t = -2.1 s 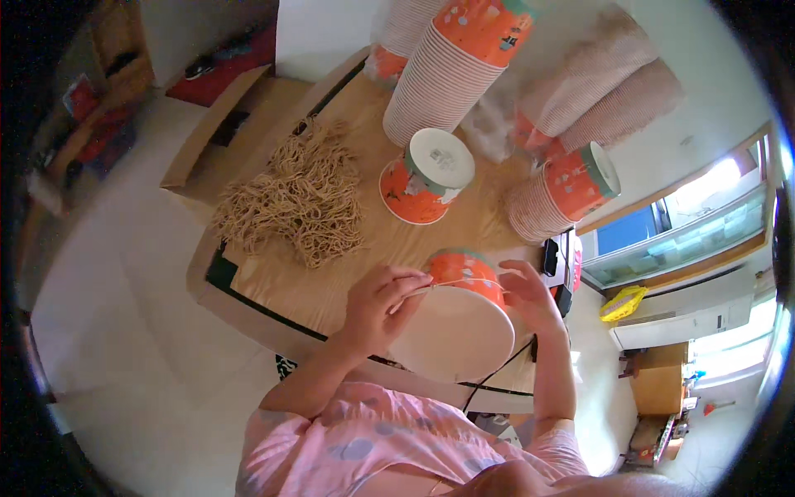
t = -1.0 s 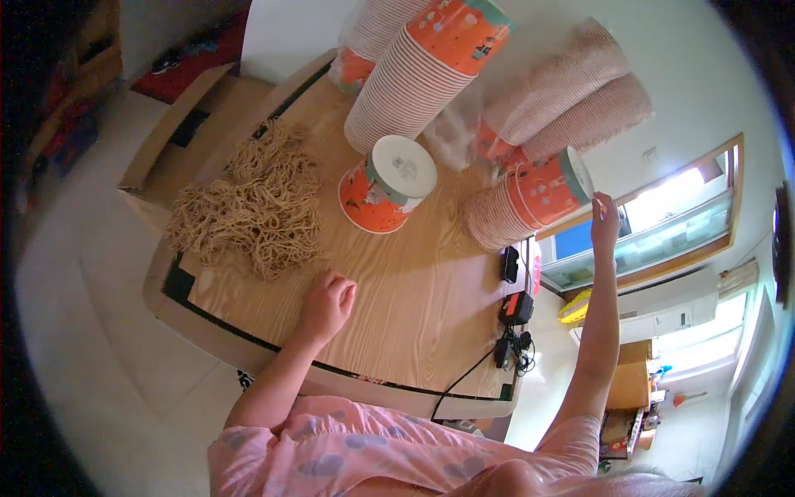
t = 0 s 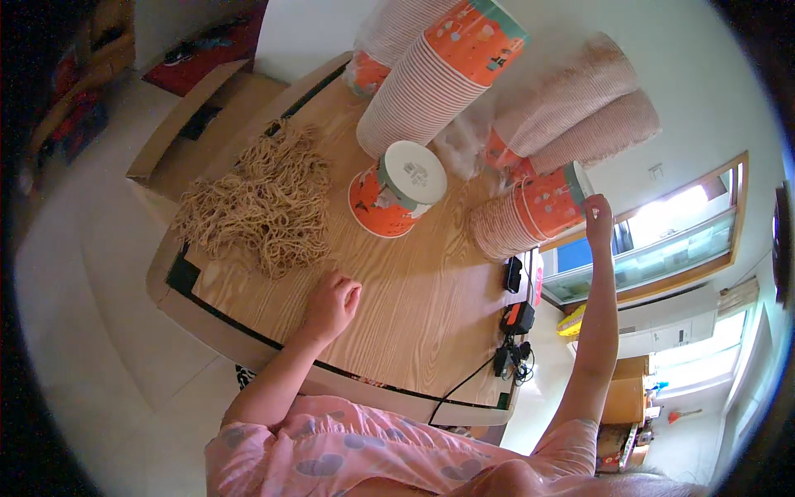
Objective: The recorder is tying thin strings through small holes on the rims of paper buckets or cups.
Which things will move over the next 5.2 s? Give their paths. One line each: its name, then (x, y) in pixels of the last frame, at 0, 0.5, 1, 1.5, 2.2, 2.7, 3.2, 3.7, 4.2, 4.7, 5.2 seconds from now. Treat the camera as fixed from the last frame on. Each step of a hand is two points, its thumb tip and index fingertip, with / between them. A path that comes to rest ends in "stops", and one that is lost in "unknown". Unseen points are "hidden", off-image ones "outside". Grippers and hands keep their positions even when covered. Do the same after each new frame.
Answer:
orange paper bucket: (396, 190) (396, 190) (396, 190) (396, 190) (396, 190) (396, 190) (396, 190) (396, 190) (401, 192) (408, 301) (400, 292)
left hand: (356, 292)/(355, 289) (356, 292)/(354, 289) (354, 290)/(352, 289) (355, 291)/(354, 288) (353, 291)/(353, 288) (352, 291)/(351, 288) (354, 292)/(352, 289) (360, 290)/(357, 283) (369, 269)/(370, 251) (366, 282)/(365, 261) (341, 292)/(345, 259)
right hand: (586, 204)/(588, 202) (580, 206)/(582, 201) (572, 209)/(576, 202) (571, 205)/(578, 201) (575, 202)/(579, 201) (563, 209)/(568, 203) (524, 227)/(529, 221) (507, 237)/(507, 228) (433, 210)/(437, 196) (512, 312)/(507, 306) (501, 485)/(480, 471)

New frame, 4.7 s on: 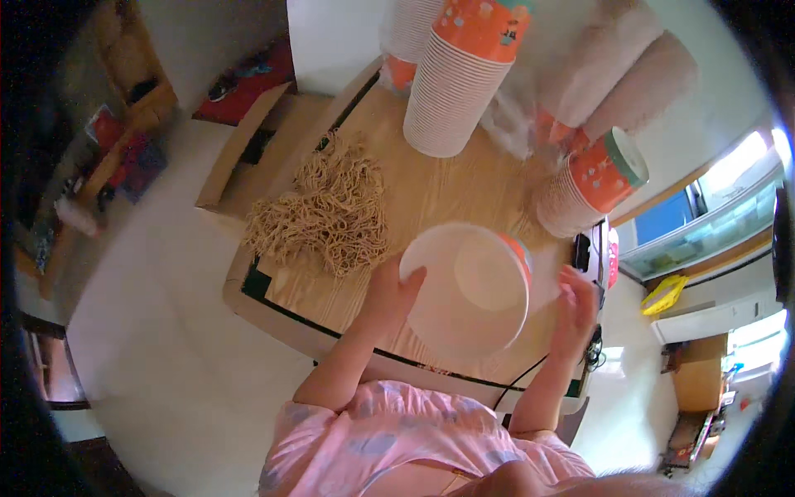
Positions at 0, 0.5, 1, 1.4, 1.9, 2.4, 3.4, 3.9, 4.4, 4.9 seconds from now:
orange paper bucket: (467, 288) (456, 280) (459, 258) (471, 257) (472, 259) (475, 262) (468, 274) (469, 271) (482, 279) (489, 276)
left hand: (424, 273)/(422, 254) (396, 284)/(398, 253) (400, 306)/(401, 257) (414, 307)/(409, 264) (430, 315)/(436, 302) (433, 317)/(435, 302) (437, 306)/(431, 287) (435, 307)/(433, 293) (446, 332)/(437, 292) (440, 334)/(432, 278)
right hand: (567, 294)/(563, 288) (505, 477)/(494, 459) (575, 398)/(571, 404) (498, 307)/(500, 287) (509, 317)/(533, 285) (513, 317)/(533, 286) (501, 321)/(531, 290) (505, 317)/(532, 286) (529, 297)/(542, 277) (531, 297)/(538, 279)

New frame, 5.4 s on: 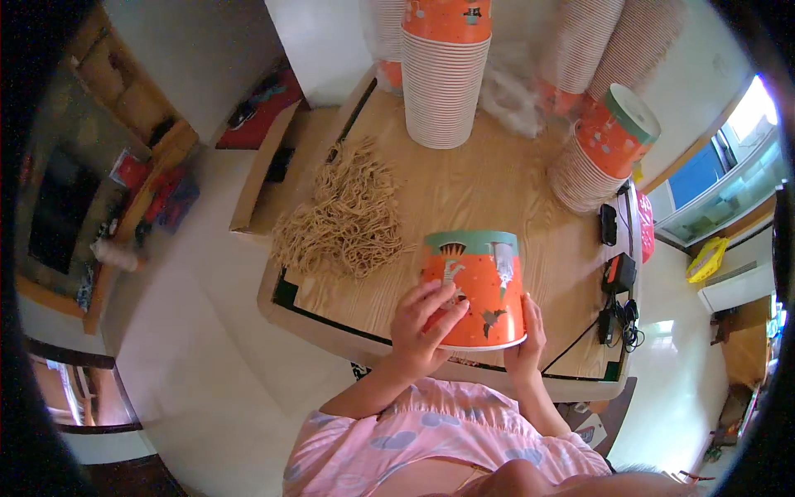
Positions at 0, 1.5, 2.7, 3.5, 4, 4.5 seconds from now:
orange paper bucket: (473, 290) (479, 312) (476, 319) (548, 304) (517, 256) (490, 231)
left hand: (453, 327)/(462, 299) (464, 325)/(451, 306) (466, 329)/(456, 310) (470, 336)/(474, 293) (446, 351)/(456, 330) (428, 354)/(428, 329)
right hand: (508, 322)/(527, 294) (498, 348)/(493, 323) (514, 337)/(506, 316) (605, 285)/(605, 276) (555, 227)/(553, 212) (548, 214)/(555, 196)

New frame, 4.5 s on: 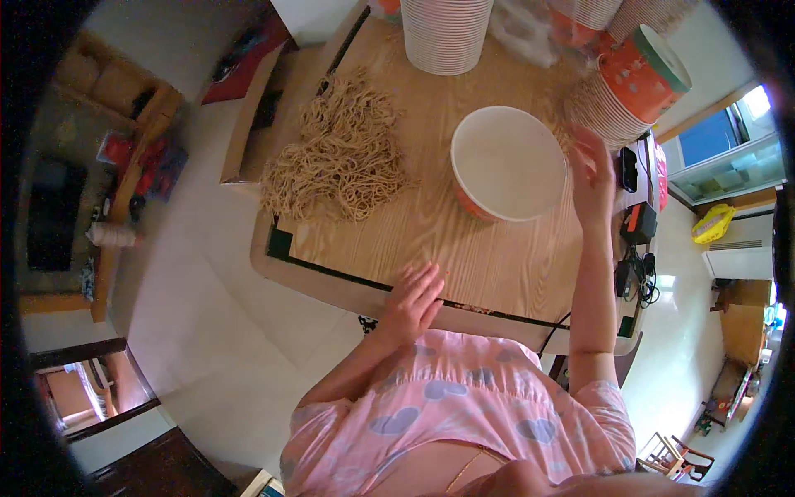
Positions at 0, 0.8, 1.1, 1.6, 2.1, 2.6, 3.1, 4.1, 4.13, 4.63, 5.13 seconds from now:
thin tan string: hidden hidden hidden hidden hidden hidden hidden (338, 129) (332, 121) (450, 228) (429, 268)
left hand: (438, 302)/(438, 274) (445, 323)/(449, 300) (445, 324)/(451, 309) (440, 313)/(444, 301) (438, 292)/(440, 283) (371, 163)/(369, 158) (386, 188)/(384, 184) (295, 95)/(299, 92) (281, 81)/(286, 78) (440, 206)/(436, 204) (403, 255)/(402, 253)
right hand: (572, 150)/(579, 131) (473, 304)/(454, 289) (489, 317)/(472, 308) (484, 313)/(484, 305) (489, 305)/(484, 296) (497, 296)/(493, 283) (491, 288)/(488, 281) (478, 272)/(477, 269) (478, 273)/(477, 268) (481, 275)/(480, 269) (452, 293)/(439, 293)

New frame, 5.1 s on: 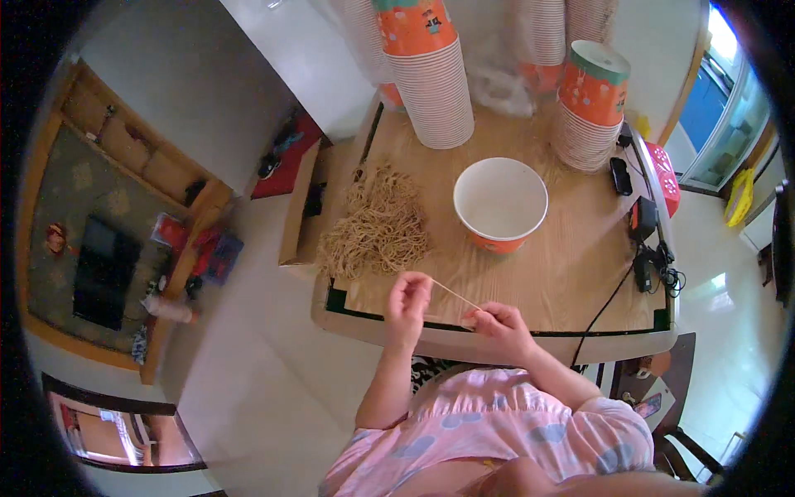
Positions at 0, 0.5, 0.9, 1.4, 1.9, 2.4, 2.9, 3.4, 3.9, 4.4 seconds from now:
orange paper bucket: (501, 205) (501, 205) (501, 205) (501, 205) (501, 205) (483, 279) (477, 286) stops
thin tan string: (453, 293) (438, 285) (408, 333) (405, 329) (394, 320) (414, 297) (434, 275) stops
left hand: (429, 283)/(429, 282) (407, 285)/(396, 268) (472, 310)/(472, 300) (466, 314)/(465, 311) (453, 310)/(450, 307) (467, 275)/(465, 271) (510, 271)/(506, 268) (512, 271)/(509, 269) stops
right hand: (476, 313)/(467, 316) (482, 301)/(476, 302) (485, 310)/(482, 305) (482, 314)/(481, 305) (502, 265)/(502, 251) (476, 342)/(464, 325) (533, 275)/(530, 269) stops

